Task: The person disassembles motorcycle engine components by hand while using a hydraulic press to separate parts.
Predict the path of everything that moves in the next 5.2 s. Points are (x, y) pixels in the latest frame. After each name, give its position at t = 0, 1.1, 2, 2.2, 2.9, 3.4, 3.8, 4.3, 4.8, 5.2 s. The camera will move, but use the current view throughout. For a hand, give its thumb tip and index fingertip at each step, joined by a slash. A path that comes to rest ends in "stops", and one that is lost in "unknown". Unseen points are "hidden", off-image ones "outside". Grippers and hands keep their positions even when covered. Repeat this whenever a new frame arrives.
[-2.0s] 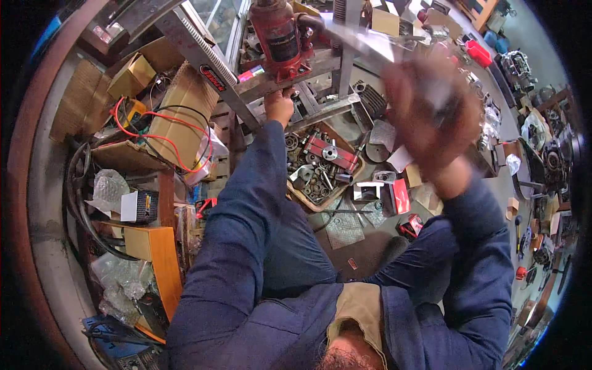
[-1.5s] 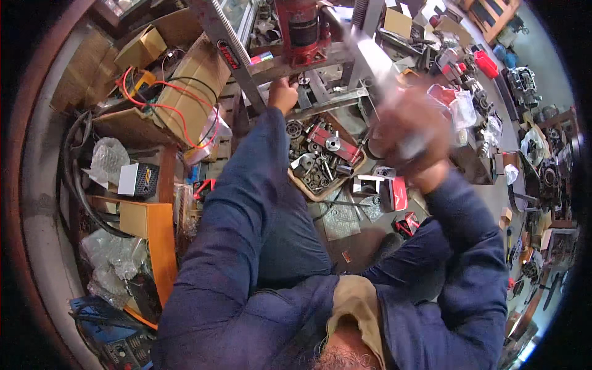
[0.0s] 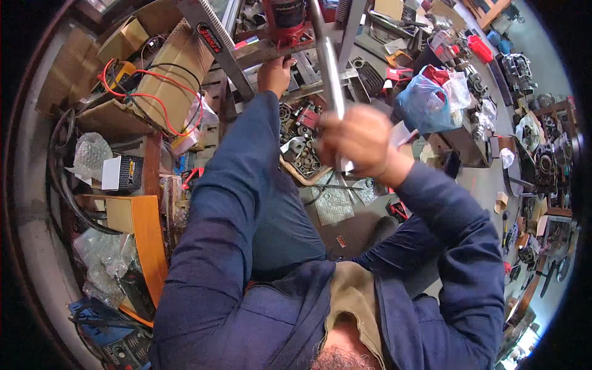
shiny steel handle extension pipe: (334, 100) (343, 103) (347, 111) stops
dark steel jack lever: (316, 18) (337, 32) (324, 23) stops
left hand: (295, 60)/(289, 51) (296, 60)/(287, 58) (346, 87)/(344, 92) (348, 88)/(347, 92) (328, 192)/(326, 189) (289, 118)/(284, 115) (288, 108)/(285, 98) (298, 102)/(299, 106) (384, 134)/(386, 120) (390, 143)/(387, 119)
right hand: (339, 128)/(341, 124) (351, 137)/(346, 126) (349, 99)/(346, 85) (375, 108)/(374, 98) (360, 105)/(359, 99) (362, 102)/(360, 96) (408, 94)/(406, 86) (424, 90)/(423, 80) (401, 137)/(398, 128) (410, 137)/(410, 133)

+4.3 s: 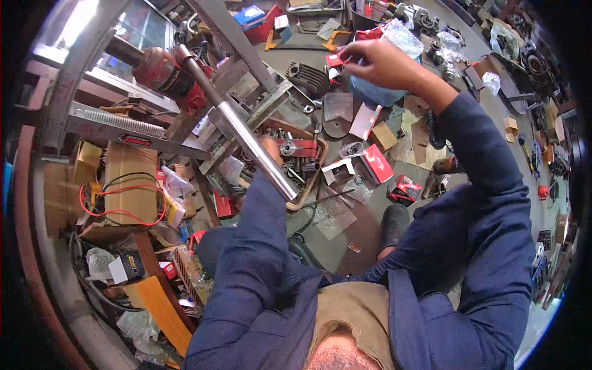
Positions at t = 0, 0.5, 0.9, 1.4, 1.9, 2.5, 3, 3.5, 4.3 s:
small motorcycle camshaft: hidden (329, 135) (335, 134) (332, 126) (333, 136) (328, 120) (332, 121) (339, 126) (222, 128)
left hand: (263, 132)/(266, 135) (324, 142)/(325, 124) (337, 147)/(325, 123) (341, 142)/(325, 119) (347, 146)/(331, 124) (336, 137)/(320, 116) (337, 138)/(323, 118) (341, 141)/(328, 121) (237, 127)/(232, 127)
right hand: (352, 69)/(348, 58) (348, 133)/(344, 124) (354, 131)/(354, 125) (353, 121)/(351, 116) (346, 137)/(337, 129) (347, 111)/(342, 110) (348, 108)/(349, 106) (356, 119)/(355, 116) (319, 114)/(319, 108)

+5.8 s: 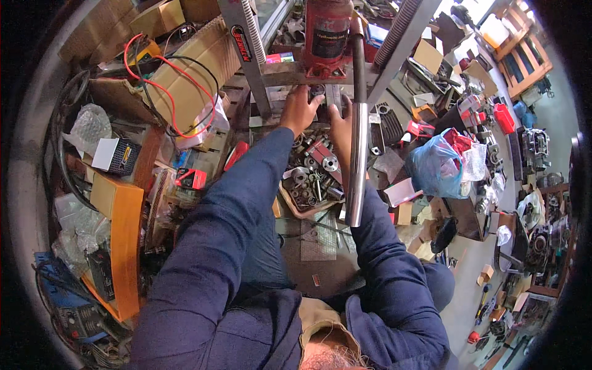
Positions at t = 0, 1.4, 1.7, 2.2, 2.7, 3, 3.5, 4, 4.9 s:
short steel press pin: hidden hidden hidden (314, 124) (309, 106) (306, 96) (302, 81) (304, 80) (322, 78)
left hand: (320, 94)/(310, 75) (291, 85)/(291, 87) (287, 88)/(287, 91) (314, 138)/(318, 125) (292, 86)/(298, 88) (289, 90)/(292, 86) (304, 78)/(304, 79) (308, 78)/(307, 78) (319, 85)/(326, 84)
right hand: (333, 104)/(334, 109) (326, 169)/(327, 167) (314, 177)/(317, 177) (314, 125)/(319, 124) (322, 61)/(315, 63) (314, 65)/(321, 70) (317, 63)/(329, 63) (322, 57)/(319, 72) (331, 53)/(337, 57)

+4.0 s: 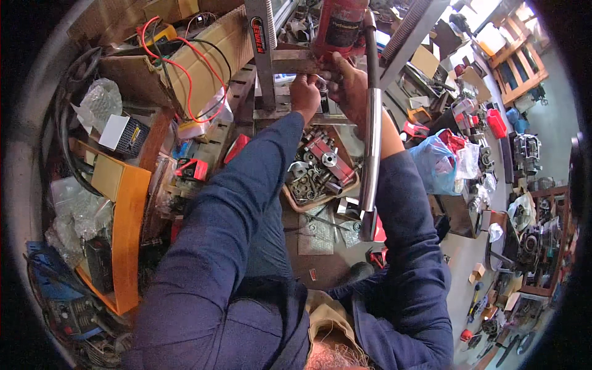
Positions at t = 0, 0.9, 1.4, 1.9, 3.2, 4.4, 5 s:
shiny steel handle extension pipe: (373, 149) (373, 149) (387, 152) (390, 144) (387, 143) (480, 41) (406, 128)
dark steel jack lever: (372, 52) (372, 52) (398, 43) (430, 40) (408, 37) (391, 2) (407, 34)
short steel press pin: (314, 79) (332, 78) (327, 79) (326, 82) (327, 82) (323, 82) (330, 81)
left hand: (319, 76)/(317, 76) (329, 84)/(335, 83) (322, 83)/(328, 80) (321, 85)/(326, 82) (324, 85)/(329, 83) (318, 86)/(325, 84) (328, 83)/(333, 81)
right hand: (338, 56)/(334, 70) (346, 54)/(351, 59) (387, 170)/(396, 156) (387, 180)/(389, 160) (381, 186)/(385, 178) (515, 92)/(515, 69) (392, 177)/(398, 161)

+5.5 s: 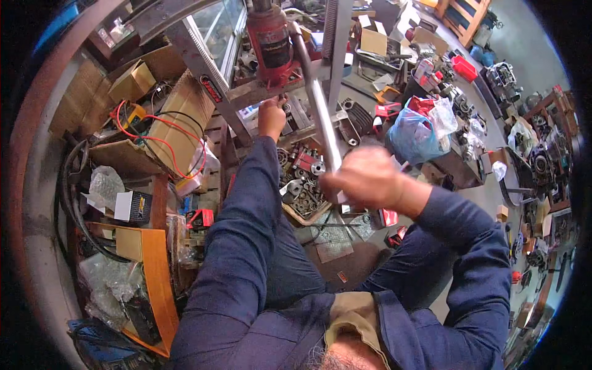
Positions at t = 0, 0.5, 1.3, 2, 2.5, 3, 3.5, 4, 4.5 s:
shiny steel handle extension pipe: (327, 136) (323, 147) (322, 148) (321, 149) (330, 150) stops
dark steel jack lever: (302, 55) (309, 62) (317, 24) (316, 65) (316, 72) stops
small steel cam lobe ring: hidden hidden hidden hidden (283, 108) hidden hidden hidden (378, 164)
left hand: (279, 101)/(280, 99) (281, 102)/(281, 101) (274, 103)/(276, 100) (277, 106)/(275, 100) (277, 108)/(276, 104) (303, 120)/(305, 126) (301, 193)/(298, 188) (308, 194)/(303, 188) (365, 155)/(367, 155)
right hand: (336, 172)/(332, 163) (339, 176)/(330, 171) (330, 99)/(329, 76) (333, 191)/(319, 177) (350, 139)/(350, 118) (336, 130)/(334, 123) (341, 128)/(341, 126) (348, 146)/(346, 135) (386, 173)/(382, 157)

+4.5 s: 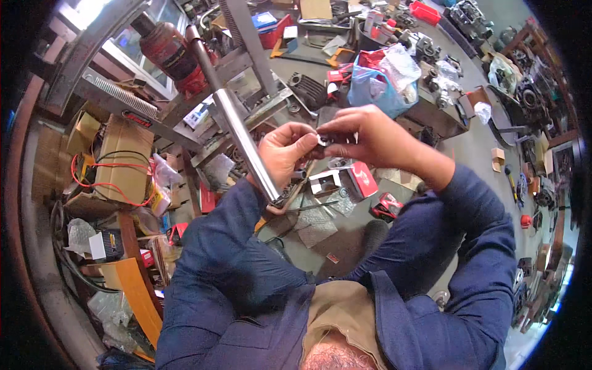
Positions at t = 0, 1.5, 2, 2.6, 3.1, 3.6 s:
small steel cam lobe ring: (323, 140) (320, 149) (320, 146) (313, 143) (309, 145) (310, 136)
left hand: (306, 134)/(311, 132) (311, 138)/(311, 143) (309, 135)/(306, 146) (302, 130)/(312, 134) (303, 130)/(309, 134) (308, 140)/(312, 129)
right hand: (331, 150)/(324, 131) (329, 153)/(325, 141) (329, 149)/(335, 137) (323, 158)/(318, 143) (319, 160)/(317, 145) (316, 154)/(312, 142)

